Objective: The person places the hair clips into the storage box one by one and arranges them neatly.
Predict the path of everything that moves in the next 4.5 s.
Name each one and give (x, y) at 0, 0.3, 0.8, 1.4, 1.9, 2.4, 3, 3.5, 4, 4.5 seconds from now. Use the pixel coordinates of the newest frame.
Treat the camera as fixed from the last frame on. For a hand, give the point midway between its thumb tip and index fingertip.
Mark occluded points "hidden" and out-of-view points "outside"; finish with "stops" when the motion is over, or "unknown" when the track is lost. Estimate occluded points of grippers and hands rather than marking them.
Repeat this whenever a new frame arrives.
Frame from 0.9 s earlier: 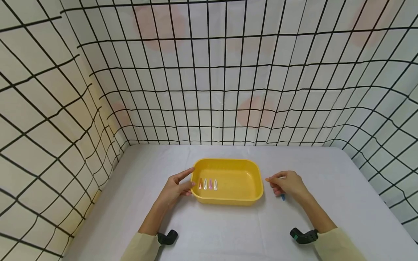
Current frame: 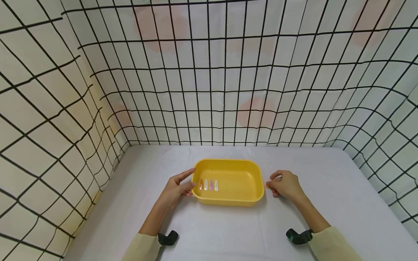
orange hair clip: (267, 186) (268, 187) (270, 183) (271, 179) (265, 172) (251, 174) (233, 175) (227, 180) (222, 184) (221, 185)
right hand: (271, 181) (270, 182) (272, 180) (272, 172) (267, 166) (254, 169) (236, 173) (228, 178) (225, 184) (225, 185)

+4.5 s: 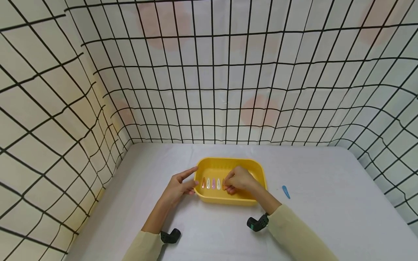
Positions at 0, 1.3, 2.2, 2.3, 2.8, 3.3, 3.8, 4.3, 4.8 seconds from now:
right hand: (227, 184) (244, 175) (278, 177) (281, 179) (292, 190) (290, 186) (289, 192) (285, 195) (289, 190)

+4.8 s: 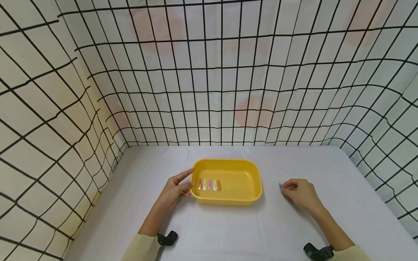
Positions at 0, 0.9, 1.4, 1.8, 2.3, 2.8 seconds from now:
blue hair clip: (281, 187) (269, 171) (248, 169) (233, 174) (225, 182) (224, 185)
right hand: (284, 189) (272, 169) (250, 167) (235, 171) (227, 179) (226, 182)

